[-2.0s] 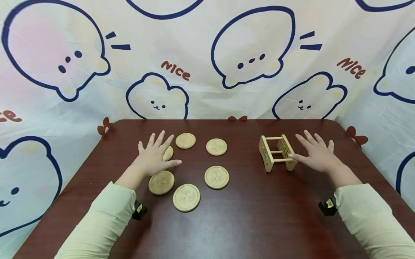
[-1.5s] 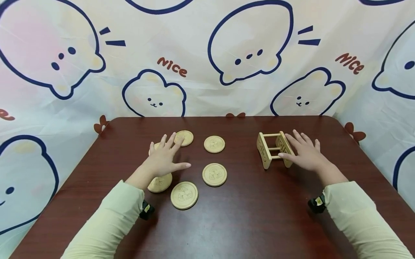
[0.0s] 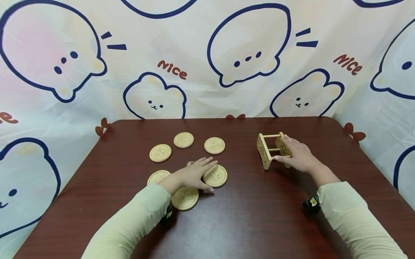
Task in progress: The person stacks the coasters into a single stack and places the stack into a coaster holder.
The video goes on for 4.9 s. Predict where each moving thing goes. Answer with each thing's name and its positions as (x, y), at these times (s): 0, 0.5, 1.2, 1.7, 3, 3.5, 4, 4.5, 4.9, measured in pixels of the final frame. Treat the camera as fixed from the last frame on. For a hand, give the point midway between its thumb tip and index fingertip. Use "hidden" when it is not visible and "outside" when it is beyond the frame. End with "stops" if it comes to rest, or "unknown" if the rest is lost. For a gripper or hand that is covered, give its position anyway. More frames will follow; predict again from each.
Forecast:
round wooden coaster: (215, 176) (215, 176) (215, 174) (214, 174) (195, 163) stops
left hand: (212, 175) (212, 175) (211, 175) (211, 174) (192, 163) (187, 162) (187, 163) (189, 160) (196, 156)

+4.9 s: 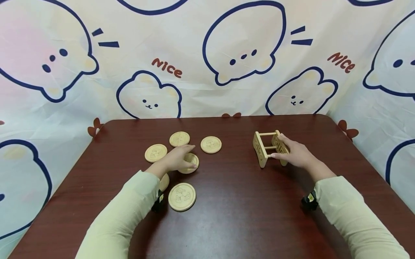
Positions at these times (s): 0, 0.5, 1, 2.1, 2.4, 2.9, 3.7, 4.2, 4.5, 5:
round wooden coaster: (211, 145) (211, 145) (211, 145) (212, 145) (212, 145) (212, 145) (205, 141) (196, 143) (192, 147) (189, 154)
left hand: (192, 155) (199, 150) (206, 146) (208, 145) (210, 145) (211, 144) (202, 140) (193, 143) (189, 146) (186, 154)

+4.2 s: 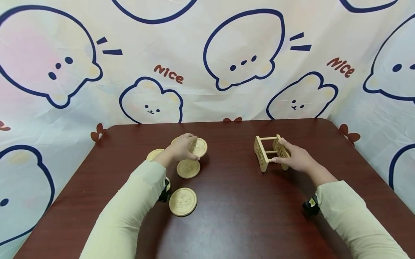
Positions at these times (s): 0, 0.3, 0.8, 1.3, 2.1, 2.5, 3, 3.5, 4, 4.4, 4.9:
round wooden coaster: (197, 147) (193, 151) (190, 158) (189, 163) (189, 166) stops
left hand: (194, 147) (190, 151) (187, 158) (187, 163) (187, 166) (187, 164) (185, 150) (181, 142) (182, 141) (181, 142) (180, 148)

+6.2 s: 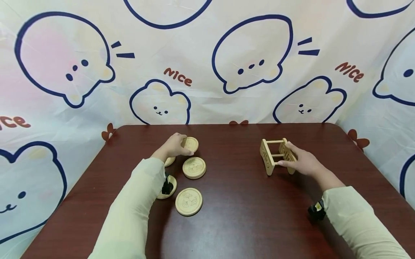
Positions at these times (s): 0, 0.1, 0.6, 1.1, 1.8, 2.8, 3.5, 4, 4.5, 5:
round wooden coaster: (189, 145) (189, 145) (191, 152) (193, 159) (195, 163) stops
round wooden coaster: (167, 160) (167, 160) (167, 160) (167, 160) (167, 160) (167, 160) (167, 160) (167, 160) (167, 151) (165, 151)
left hand: (185, 144) (186, 145) (188, 152) (190, 159) (192, 163) (190, 162) (178, 156) (172, 155) (166, 155) (164, 155)

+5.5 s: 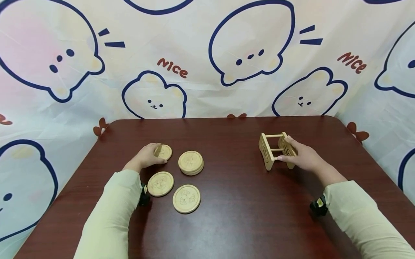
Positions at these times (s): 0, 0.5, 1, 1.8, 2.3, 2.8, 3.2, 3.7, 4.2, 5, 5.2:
round wooden coaster: (161, 153) (161, 153) (161, 153) (167, 154) (173, 156) (180, 157) (186, 157) (190, 158) stops
left hand: (160, 152) (158, 153) (159, 152) (164, 154) (171, 156) (178, 157) (183, 157) (187, 158) (189, 159) (185, 157) (180, 160)

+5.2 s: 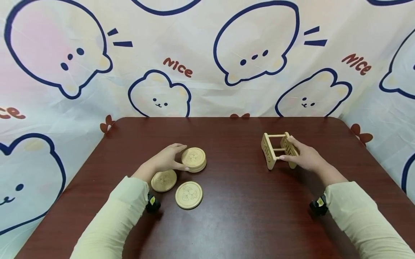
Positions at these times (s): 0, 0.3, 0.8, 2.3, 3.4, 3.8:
round wooden coaster: (163, 180) (163, 180) (163, 180) (165, 180) (165, 174) (167, 169)
left hand: (184, 157) (177, 158) (170, 164) (162, 180) (162, 174) (165, 168)

